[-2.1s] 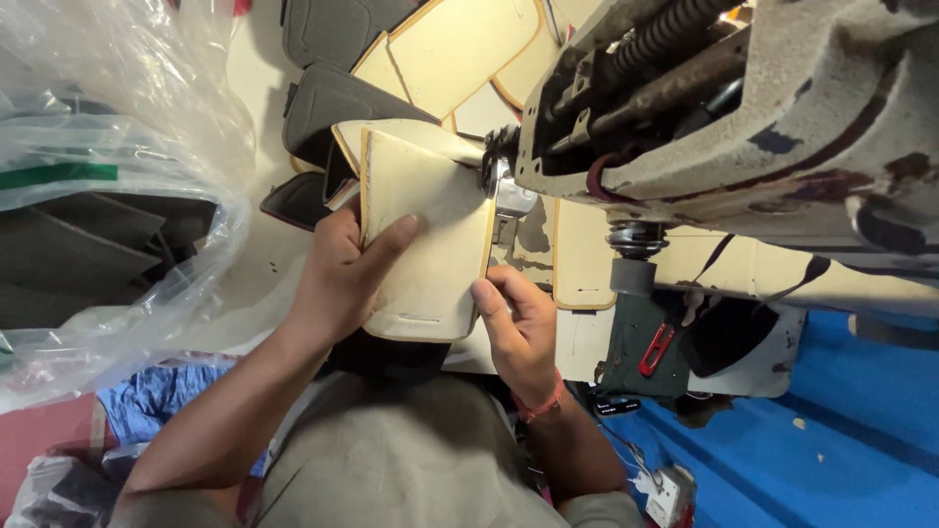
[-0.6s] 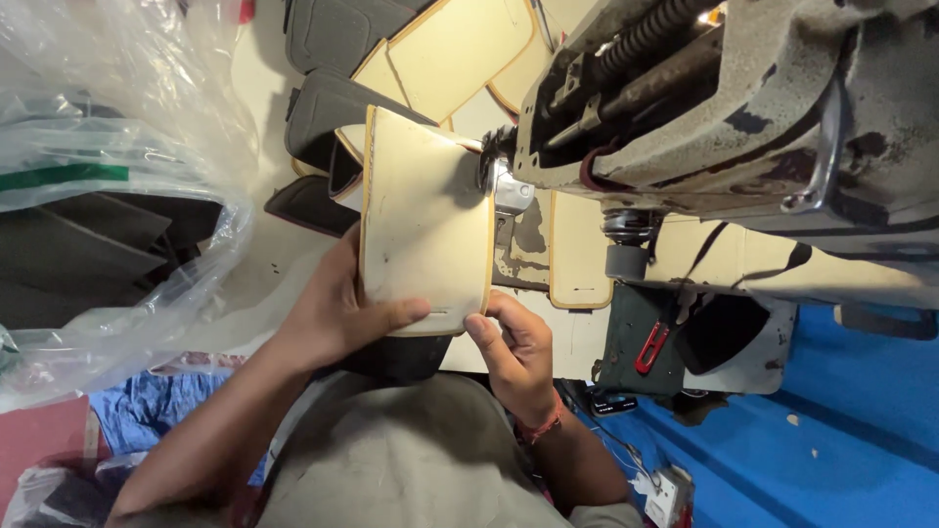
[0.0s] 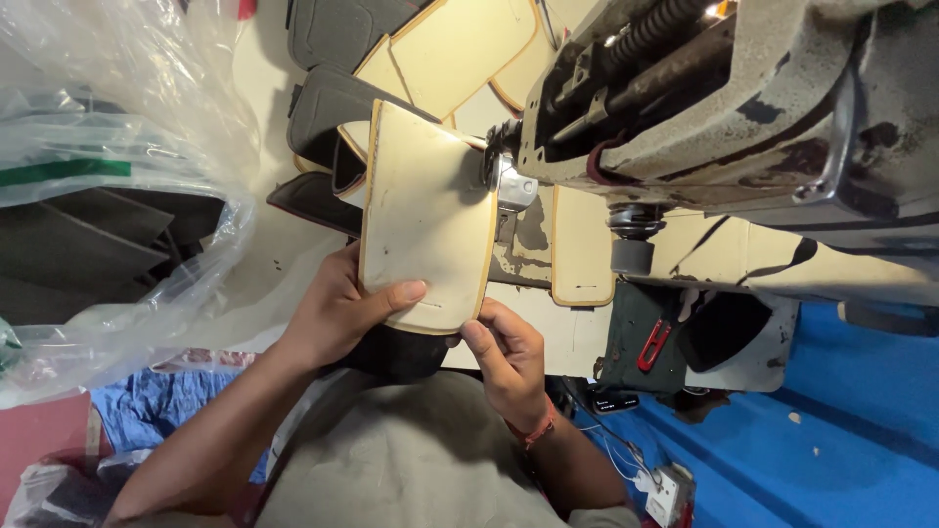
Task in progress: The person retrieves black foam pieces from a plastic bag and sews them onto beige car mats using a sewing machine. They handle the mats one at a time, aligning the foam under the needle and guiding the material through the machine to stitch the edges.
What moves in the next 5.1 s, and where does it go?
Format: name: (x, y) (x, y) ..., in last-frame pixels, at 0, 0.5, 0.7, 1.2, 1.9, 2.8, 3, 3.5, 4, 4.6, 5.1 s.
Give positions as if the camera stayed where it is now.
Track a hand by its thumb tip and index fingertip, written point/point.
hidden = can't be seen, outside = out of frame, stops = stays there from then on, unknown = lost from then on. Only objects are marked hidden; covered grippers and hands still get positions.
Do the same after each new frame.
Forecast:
beige mat with tan edging: (427, 223) (427, 217) (429, 211) (433, 165) (435, 104) (364, 117) (362, 136) (375, 172) (374, 148) (380, 135) (373, 140)
left hand: (416, 289)/(418, 248) (411, 273)/(417, 233) (413, 274)/(421, 242) (421, 234)/(429, 190) (428, 173)/(442, 142) (406, 180)/(400, 145) (421, 211)/(414, 176) (440, 214)/(432, 193) (429, 194)/(425, 178) (441, 185)/(446, 188) (437, 173)/(447, 179)
right hand: (471, 327)/(450, 320) (465, 320)/(447, 316) (468, 317)/(451, 312) (474, 277)/(453, 268) (488, 225)/(469, 231) (463, 293)/(448, 294) (448, 300)/(438, 295) (443, 301)/(437, 295) stops

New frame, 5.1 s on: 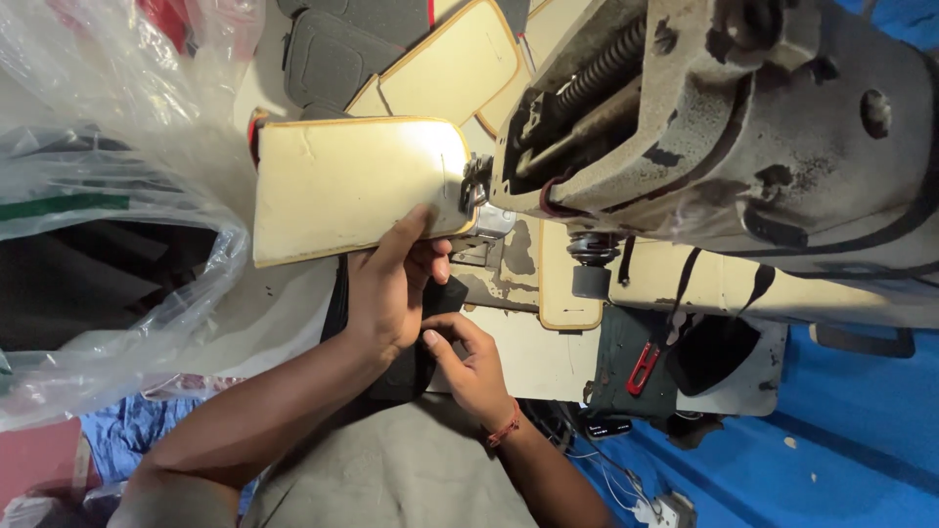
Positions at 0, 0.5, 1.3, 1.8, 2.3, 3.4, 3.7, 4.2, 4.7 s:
beige mat with tan edging: (359, 185) (362, 196) (386, 248) (384, 248) (382, 251) (405, 255) (405, 254) (408, 241) (412, 206)
left hand: (417, 216)/(429, 220) (412, 223)/(448, 238) (436, 234)/(486, 241) (470, 253)/(514, 263) (373, 235)/(345, 139) (389, 258)/(374, 198) (386, 311)/(377, 233) (390, 292)/(391, 225) (398, 250)/(396, 185)

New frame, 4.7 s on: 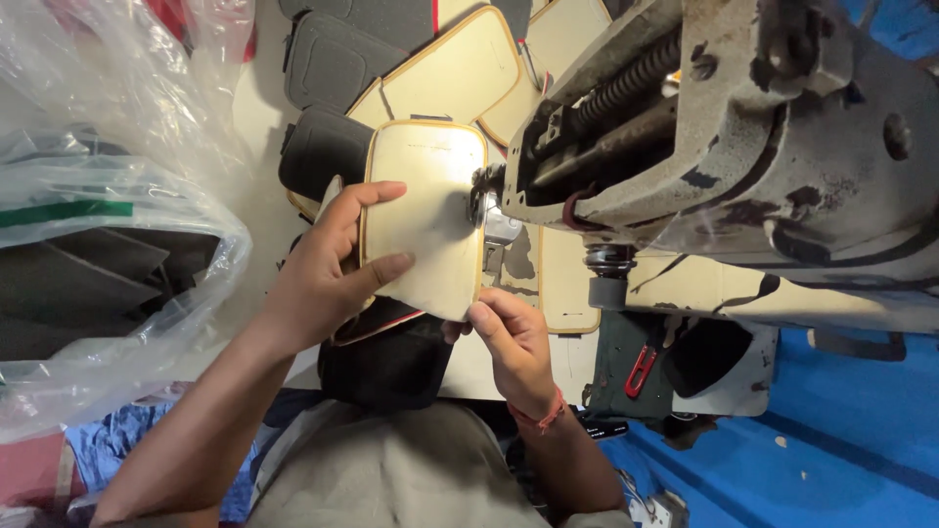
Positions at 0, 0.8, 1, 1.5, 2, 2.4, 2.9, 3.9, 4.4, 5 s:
beige mat with tan edging: (423, 217) (438, 160) (429, 139) (431, 138) (393, 199) (403, 126) (427, 191) stops
beige mat with tan edging: (565, 280) (565, 280) (565, 280) (565, 280) (565, 280) hidden hidden (539, 292) (537, 362) (423, 353)
beige mat with black backing and red trim: (367, 315) (367, 315) (367, 315) (367, 315) (363, 270) (365, 165) (333, 173) (329, 218) stops
left hand: (404, 259)/(401, 193) (412, 190)/(409, 128) (406, 173)/(399, 109) (408, 156)/(410, 99) (387, 306)/(301, 215) (365, 155)/(308, 62) (327, 227)/(350, 190) (393, 355)/(367, 325) (389, 333)/(397, 297) (393, 336)/(414, 304)
right hand: (477, 308)/(451, 312) (489, 283)/(479, 283) (710, 344)/(727, 334) (776, 327)/(811, 320) (594, 294)/(629, 279) (474, 131)/(488, 86) (513, 239)/(525, 210) (527, 321)/(575, 297) (570, 368)/(586, 334) (470, 367)/(483, 345)

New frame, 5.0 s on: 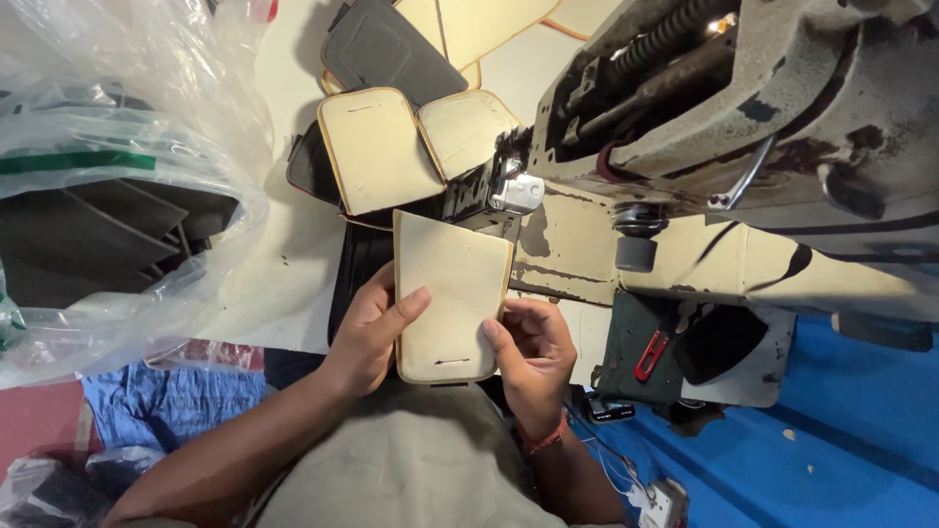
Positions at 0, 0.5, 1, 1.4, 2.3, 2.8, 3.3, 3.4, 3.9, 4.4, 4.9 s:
beige mat with tan edging: (449, 298) (441, 283) (434, 246) (437, 233) (441, 224) (439, 215) (439, 198) (440, 192) (451, 162) (454, 115) (432, 95)
left hand: (416, 287)/(437, 260) (416, 278)/(428, 245) (418, 234)/(422, 208) (416, 218)/(422, 193) (420, 206)/(428, 183) (415, 225)/(420, 191) (423, 251)/(430, 224) (423, 244)/(430, 219) (431, 224)/(446, 188) (440, 175)/(454, 146) (436, 159)/(443, 125)
right hand: (490, 326)/(505, 304) (494, 313)/(489, 306) (488, 283)/(476, 289) (744, 306)/(767, 301) (536, 303)/(532, 274) (487, 299)/(469, 290) (480, 302)/(465, 295) (482, 298)/(466, 293) (493, 265)/(471, 263) (504, 225)/(479, 235) (471, 272)/(452, 274)

